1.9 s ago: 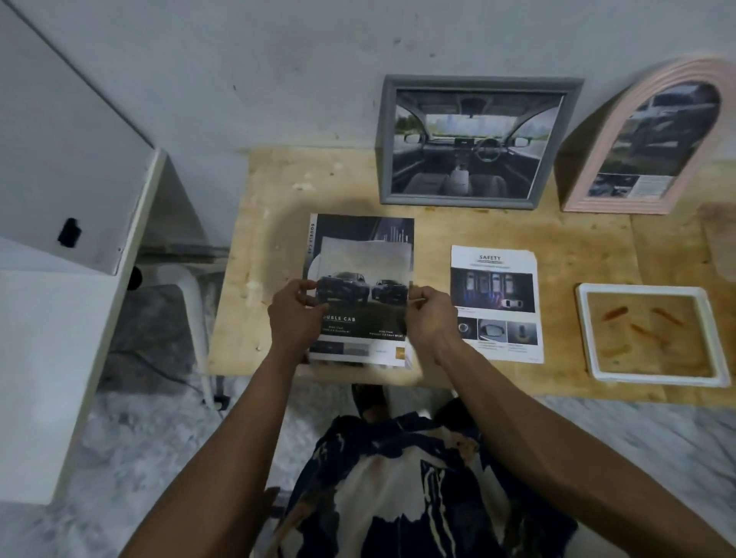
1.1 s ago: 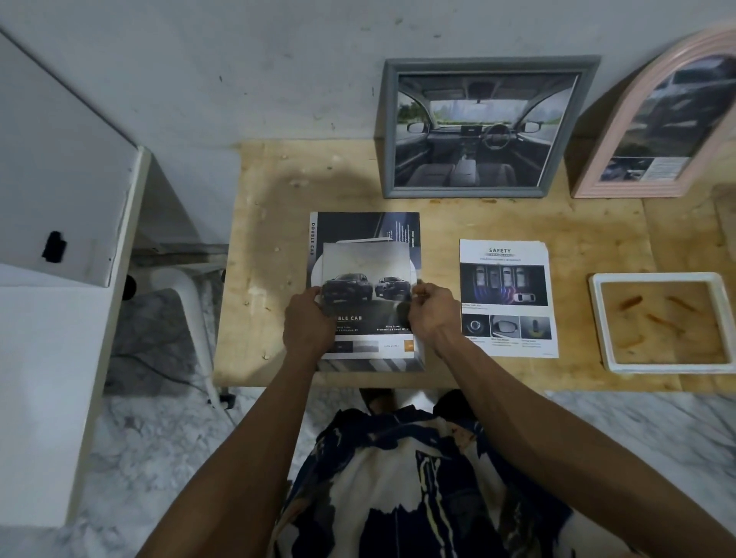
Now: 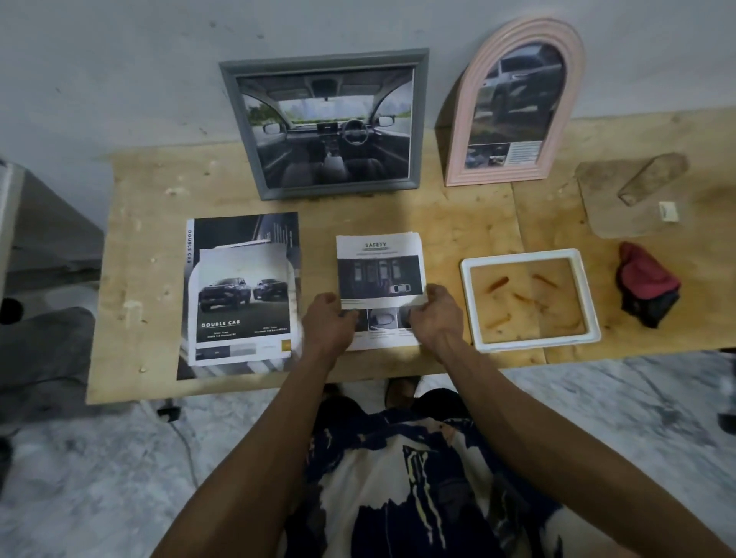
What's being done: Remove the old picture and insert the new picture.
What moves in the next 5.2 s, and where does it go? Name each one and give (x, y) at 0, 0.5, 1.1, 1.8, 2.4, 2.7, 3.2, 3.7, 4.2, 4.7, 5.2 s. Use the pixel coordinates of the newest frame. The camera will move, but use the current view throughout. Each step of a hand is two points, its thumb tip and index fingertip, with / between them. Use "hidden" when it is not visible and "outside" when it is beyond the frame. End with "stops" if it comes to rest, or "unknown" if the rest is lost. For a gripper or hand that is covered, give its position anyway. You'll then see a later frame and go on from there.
Safety and yellow truck picture: (382, 290) (380, 288) (398, 382) (600, 337) (601, 309) (590, 306) (584, 305) (594, 305) (605, 306) (659, 295) (623, 300)
left hand: (356, 311)/(336, 298) (358, 321)/(352, 304) (407, 408)/(392, 396) (511, 341)/(493, 325) (506, 317)/(484, 299) (497, 321)/(491, 310) (504, 324)/(470, 288) (506, 323)/(472, 287) (507, 324)/(472, 287) (533, 289)/(483, 260) (645, 212)/(589, 199)
right hand: (409, 307)/(428, 288) (420, 298)/(438, 287) (445, 380)/(450, 351) (616, 324)/(617, 303) (611, 306)/(608, 296) (607, 305)/(596, 289) (584, 307)/(580, 279) (584, 313)/(582, 277) (584, 315)/(586, 280) (610, 278)/(615, 257) (703, 207)/(707, 199)

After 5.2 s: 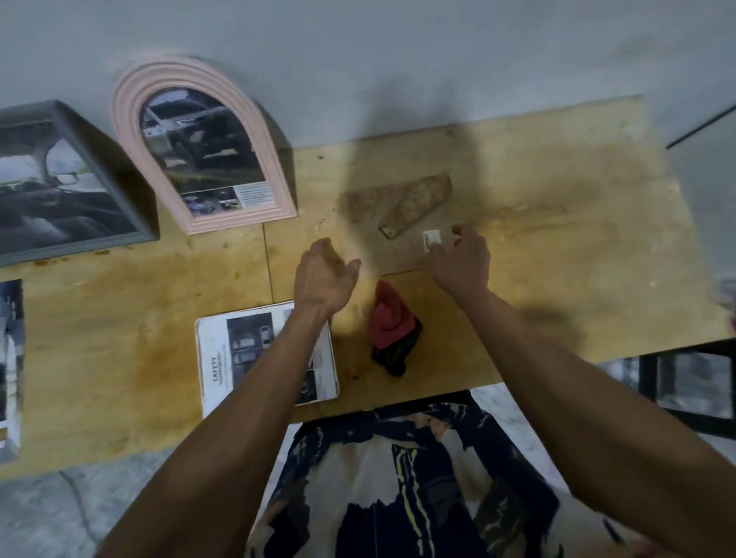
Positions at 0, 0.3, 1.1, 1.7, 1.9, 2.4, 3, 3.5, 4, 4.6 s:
brown back panel with stand: (399, 224) (398, 226) (372, 248) (281, 374) (287, 367) (313, 353) (285, 353) (271, 354) stops
left hand: (362, 258)/(324, 241) (368, 239)/(345, 231) (337, 253)/(310, 242) (235, 390)/(209, 374) (215, 382)/(204, 371) (203, 378)/(203, 374) (208, 377)/(199, 374) (201, 375)/(202, 373) (241, 380)/(213, 337) (252, 398)/(226, 340)
right hand: (434, 243)/(452, 230) (448, 223)/(462, 211) (398, 224)/(433, 223) (287, 364)/(345, 322) (287, 363)/(343, 322) (312, 339)/(363, 298) (289, 339)/(337, 313) (275, 343)/(325, 313) (279, 356)/(300, 312) (289, 375)/(297, 319)

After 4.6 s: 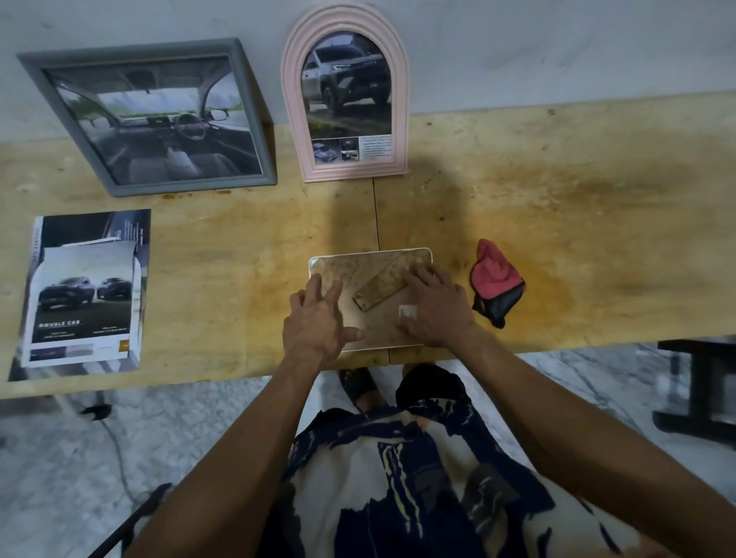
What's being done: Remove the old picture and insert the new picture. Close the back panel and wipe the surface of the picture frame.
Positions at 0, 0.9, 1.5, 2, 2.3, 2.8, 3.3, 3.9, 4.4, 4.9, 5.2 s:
Safety and yellow truck picture: hidden hidden hidden hidden hidden (347, 258) (371, 269) (386, 279) stops
white picture frame: (371, 300) (371, 300) (372, 327) (347, 339) (297, 308) (299, 319) (356, 289) (396, 288) (408, 289) (414, 288) (415, 283)
brown back panel with stand: (371, 300) (374, 300) (374, 301) (367, 284) hidden hidden hidden hidden hidden hidden hidden
red and black cloth: (496, 282) (496, 282) (496, 282) (496, 282) (496, 282) (496, 282) (496, 282) (496, 282) (496, 282) (490, 267) (487, 263)
left hand: (362, 333)/(338, 278) (337, 346)/(323, 275) (330, 325)/(322, 314) (311, 302)/(315, 300) (280, 206)/(294, 219) (279, 260)/(315, 276) (322, 278)/(332, 281) (350, 298)/(346, 286) stops
right hand: (398, 315)/(406, 265) (416, 323)/(409, 268) (390, 355)/(392, 288) (388, 326)/(378, 294) (390, 265)/(379, 243) (406, 265)/(390, 254) (421, 277)/(406, 281) (432, 284)/(422, 278) (435, 290)/(430, 286) (475, 288)/(486, 257) (491, 275)/(493, 248)

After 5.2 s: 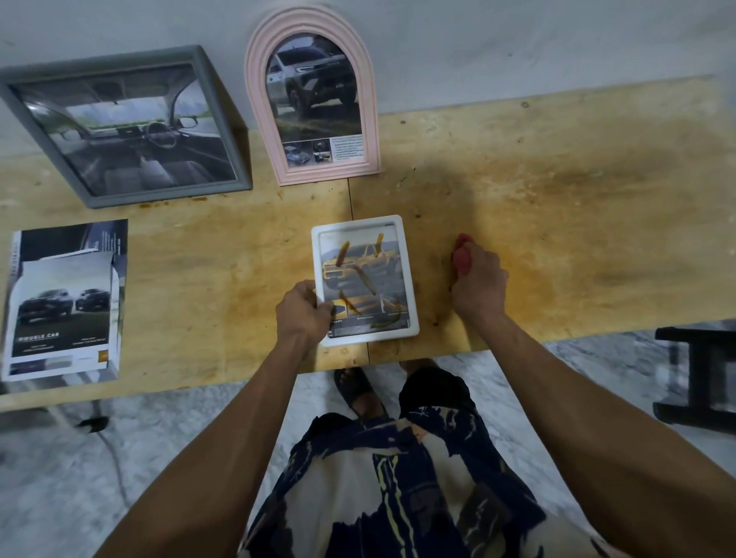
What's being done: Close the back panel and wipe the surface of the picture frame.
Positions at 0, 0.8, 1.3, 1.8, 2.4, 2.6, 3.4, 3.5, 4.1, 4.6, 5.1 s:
red and black cloth: (463, 259) (387, 220) (378, 232) (334, 242) (338, 314) (357, 304) (346, 295) (350, 318) (363, 268) (354, 307) (355, 236)
left hand: (328, 300)/(320, 288) (317, 277)/(312, 257) stops
right hand: (466, 270)/(468, 244) (386, 216)/(398, 196) (380, 238)/(388, 227) (344, 251)/(340, 237) (350, 321)/(341, 315) (350, 280)/(341, 275) (369, 306)/(354, 289) (373, 323)/(357, 313) (376, 274)/(367, 255) (363, 293)/(351, 276) (363, 249)/(364, 230)

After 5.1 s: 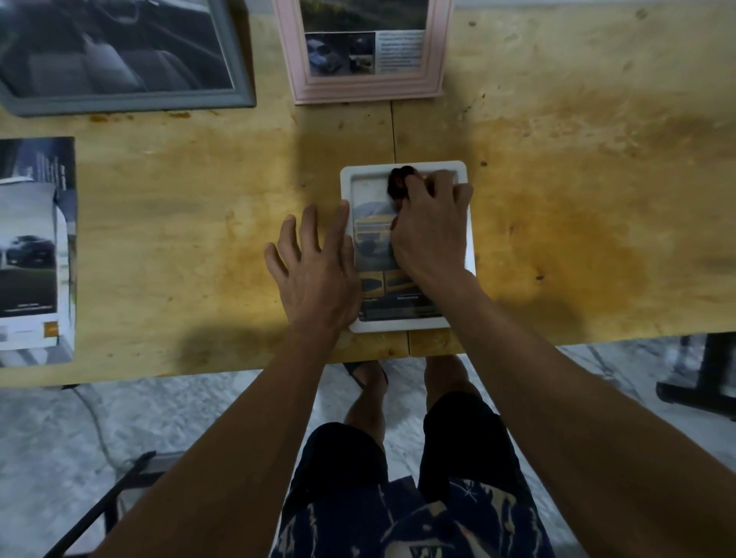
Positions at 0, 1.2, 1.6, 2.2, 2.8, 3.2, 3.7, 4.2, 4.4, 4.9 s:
Safety and yellow truck picture: (389, 247) (389, 247) (389, 247) (389, 247) (389, 247) (389, 247) (389, 247) (389, 247) (412, 249) (414, 246)
red and black cloth: (401, 186) (375, 292) (386, 298) (439, 283) (491, 275) (531, 244) (541, 239) (555, 266) stops
left hand: (343, 239)/(338, 208) (345, 237)/(340, 209) (345, 238)/(339, 207) (344, 239)/(339, 207) (345, 237)/(340, 206) (347, 238)/(341, 206) (350, 238)/(341, 204) (346, 237)/(326, 216) (348, 248)/(340, 240) (357, 243)/(348, 244)
right hand: (412, 205)/(412, 179) (389, 297)/(366, 281) (391, 320)/(378, 308) (455, 304)/(450, 304) (489, 281)/(494, 283) (558, 247)/(534, 236) (532, 265)/(539, 225) (487, 248)/(495, 226) (476, 255)/(477, 241) (471, 238)/(470, 236)

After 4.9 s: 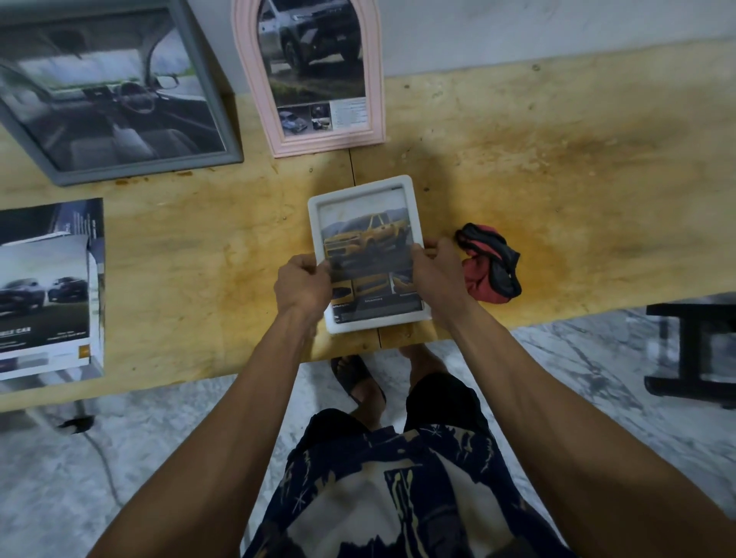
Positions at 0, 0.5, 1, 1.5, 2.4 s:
Safety and yellow truck picture: (370, 254) (398, 214) (478, 116) (478, 47) (457, 51)
white picture frame: (370, 254) (398, 214) (482, 112) (483, 39) (462, 43)
left hand: (326, 257)/(321, 259) (349, 233)/(353, 215) (431, 131)/(428, 113) (440, 59)/(440, 45) (419, 62)/(418, 47)
right hand: (414, 244)/(414, 244) (464, 201)/(459, 187) (549, 108)/(548, 85) (537, 46)/(536, 27) (512, 50)/(511, 38)

